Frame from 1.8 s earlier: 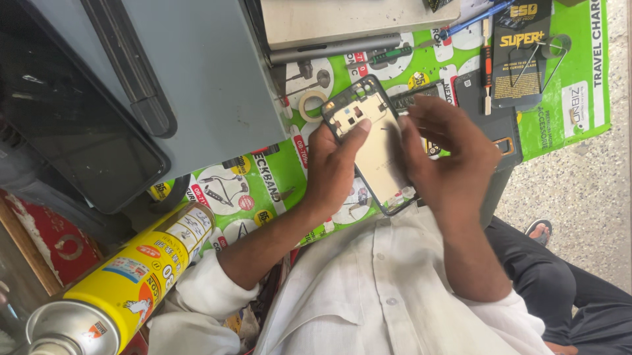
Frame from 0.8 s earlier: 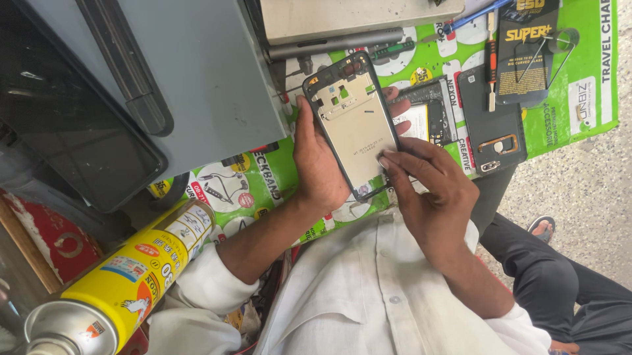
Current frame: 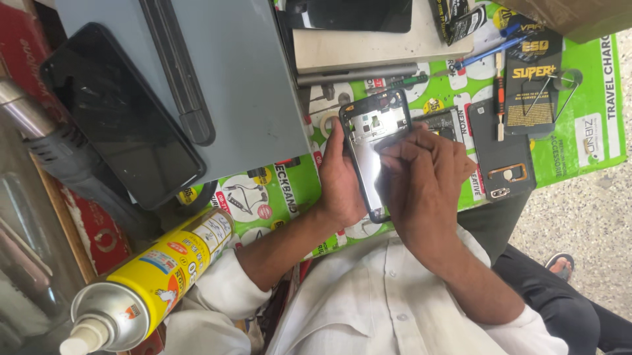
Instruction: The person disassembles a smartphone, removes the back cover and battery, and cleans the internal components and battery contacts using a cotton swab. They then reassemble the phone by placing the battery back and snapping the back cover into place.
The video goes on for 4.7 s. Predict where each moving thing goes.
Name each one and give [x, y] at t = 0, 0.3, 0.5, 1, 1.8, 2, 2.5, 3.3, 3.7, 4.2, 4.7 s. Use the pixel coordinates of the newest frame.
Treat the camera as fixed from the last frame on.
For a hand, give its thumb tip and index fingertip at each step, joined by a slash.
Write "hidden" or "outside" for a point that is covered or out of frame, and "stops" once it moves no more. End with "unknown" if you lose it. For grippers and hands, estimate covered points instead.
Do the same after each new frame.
left hand: [334, 120]/[398, 119] [334, 117]/[398, 109] [336, 115]/[400, 108] [334, 116]/[400, 113] [334, 123]/[376, 86] [336, 126]/[375, 92] [338, 126]/[377, 92] [339, 124]/[379, 88] [323, 122]/[374, 92] [327, 127]/[375, 91] [324, 128]/[369, 88]
right hand: [386, 158]/[393, 146] [382, 160]/[388, 146] [385, 164]/[387, 148] [385, 165]/[388, 145] [371, 162]/[372, 149] [371, 159]/[373, 147] [368, 160]/[370, 151] [364, 167]/[364, 155] [436, 135]/[438, 129] [393, 154]/[399, 145] [389, 165]/[400, 156]

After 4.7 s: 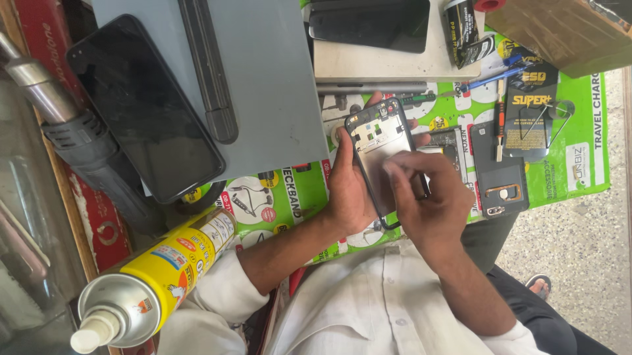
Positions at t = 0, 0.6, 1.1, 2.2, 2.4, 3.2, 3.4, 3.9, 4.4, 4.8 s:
right hand: [393, 170]/[405, 162] [381, 175]/[431, 165] [373, 179]/[388, 165] [370, 183]/[401, 174] [367, 186]/[397, 181] [368, 182]/[407, 183] [366, 183]/[404, 173] [363, 180]/[394, 163] [364, 177]/[395, 157] [450, 146]/[472, 145]

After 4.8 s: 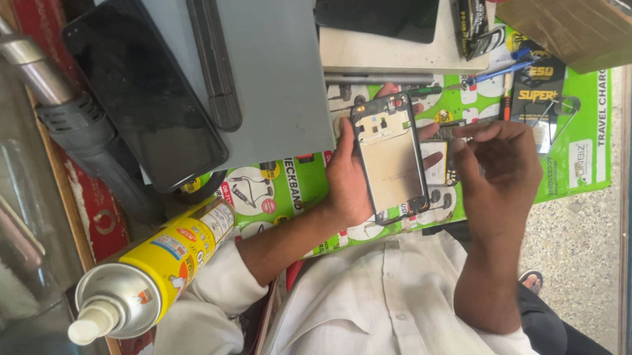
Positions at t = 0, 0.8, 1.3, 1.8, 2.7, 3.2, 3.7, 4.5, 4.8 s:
black phone frame with silver plate: [390, 158] [389, 159] [397, 160] [395, 158] [395, 164] [394, 164] [391, 157] [378, 178] [374, 177]
phone body with screen and battery: [437, 160] [437, 160] [437, 160] [437, 160] [462, 162] [536, 134] [504, 137] [411, 165] [406, 168]
left hand: [339, 120]/[390, 90] [340, 118]/[389, 89] [354, 120]/[395, 91] [343, 118]/[392, 88] [341, 114]/[397, 89] [340, 116]/[395, 90] [341, 114]/[390, 85] [352, 121]/[398, 92] [351, 122]/[399, 95]
right hand: [457, 145]/[480, 144] [453, 176]/[460, 140] [423, 138]/[450, 114] [479, 138]/[479, 119] [468, 167]/[461, 150] [574, 149]/[513, 123] [498, 159]/[562, 136] [422, 184]/[438, 146] [416, 186]/[433, 152]

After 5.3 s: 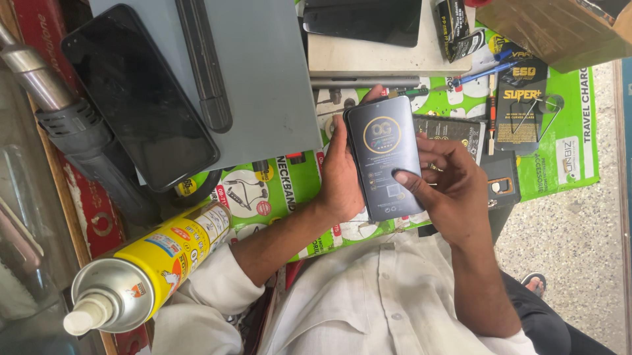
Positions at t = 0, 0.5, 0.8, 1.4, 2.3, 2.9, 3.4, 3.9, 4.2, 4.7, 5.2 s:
black phone frame with silver plate: [360, 173] [361, 172] hidden hidden [384, 167] [382, 173] [379, 167] [367, 153] [367, 148] [366, 151] [392, 167]
phone body with screen and battery: [386, 158] [386, 158] [385, 155] [381, 157] [381, 167] [380, 173] [379, 165] [367, 151] [367, 146] [366, 149] [396, 163]
left hand: [332, 117]/[381, 90] [334, 117]/[384, 92] [346, 118]/[383, 91] [377, 135]/[385, 92] [387, 136]/[389, 122] [387, 144]/[388, 128] [397, 145]/[361, 102] [398, 149]/[340, 91] [398, 145]/[337, 91] [398, 147]/[339, 93] [411, 186]/[388, 113]
right hand: [399, 176]/[415, 147] [399, 177]/[416, 146] [398, 174]/[418, 151] [410, 172]/[413, 148] [407, 197]/[407, 179] [400, 188]/[401, 174] [400, 185]/[396, 171] [411, 201]/[389, 188] [403, 207]/[392, 189] [397, 209]/[390, 193] [438, 155]/[420, 148]

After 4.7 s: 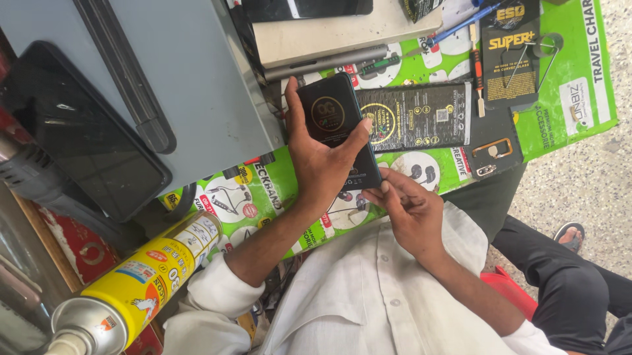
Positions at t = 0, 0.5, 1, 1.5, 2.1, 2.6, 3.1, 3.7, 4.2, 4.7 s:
black phone frame with silver plate: [340, 133] [367, 146] [374, 145] [373, 145] [369, 152] [413, 137] [449, 114] [419, 124] [398, 136] [390, 143]
phone body with screen and battery: [339, 131] [365, 143] [373, 142] [371, 141] [333, 142] [329, 139] [341, 157] [298, 201] [299, 194] [270, 188]
left hand: [367, 124]/[293, 79] [388, 163]/[346, 91] [384, 164]/[354, 87] [380, 166]/[352, 83] [338, 130]/[337, 82] [322, 121]/[355, 93] [344, 148]/[355, 122] [299, 201]/[295, 163] [308, 199]/[285, 163] [360, 165]/[353, 137]
right hand: [387, 187]/[378, 171] [417, 124]/[400, 119] [409, 126]/[395, 120] [408, 134]/[394, 122] [415, 122]/[405, 113] [466, 102]/[457, 96] [510, 90]/[504, 82] [480, 111]/[479, 96] [451, 127]/[451, 114] [434, 129]/[434, 114]

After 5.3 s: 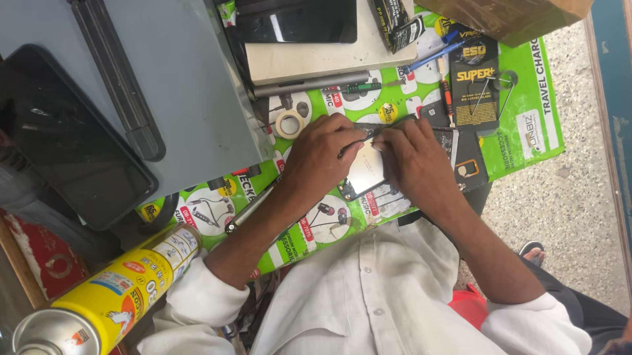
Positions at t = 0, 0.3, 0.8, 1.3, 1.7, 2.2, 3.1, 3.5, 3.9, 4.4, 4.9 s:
black phone frame with silver plate: [368, 164] [368, 163] [370, 161] [378, 156] [384, 153] [376, 158] stops
left hand: [361, 146]/[363, 138] [361, 144]/[363, 137] [367, 146]/[367, 132] [370, 152]/[368, 148] [368, 157]/[366, 155] [366, 149]/[364, 131] [359, 146]/[369, 138] [360, 147]/[367, 138] stops
right hand: [384, 148]/[382, 140] [384, 145]/[386, 134] [385, 144]/[387, 137] [385, 154]/[386, 144] [387, 166]/[381, 155] [389, 141]/[390, 132] [386, 138]/[386, 127] [402, 134]/[394, 124] [429, 143]/[423, 137] [415, 188]/[398, 174] [410, 185]/[401, 174]

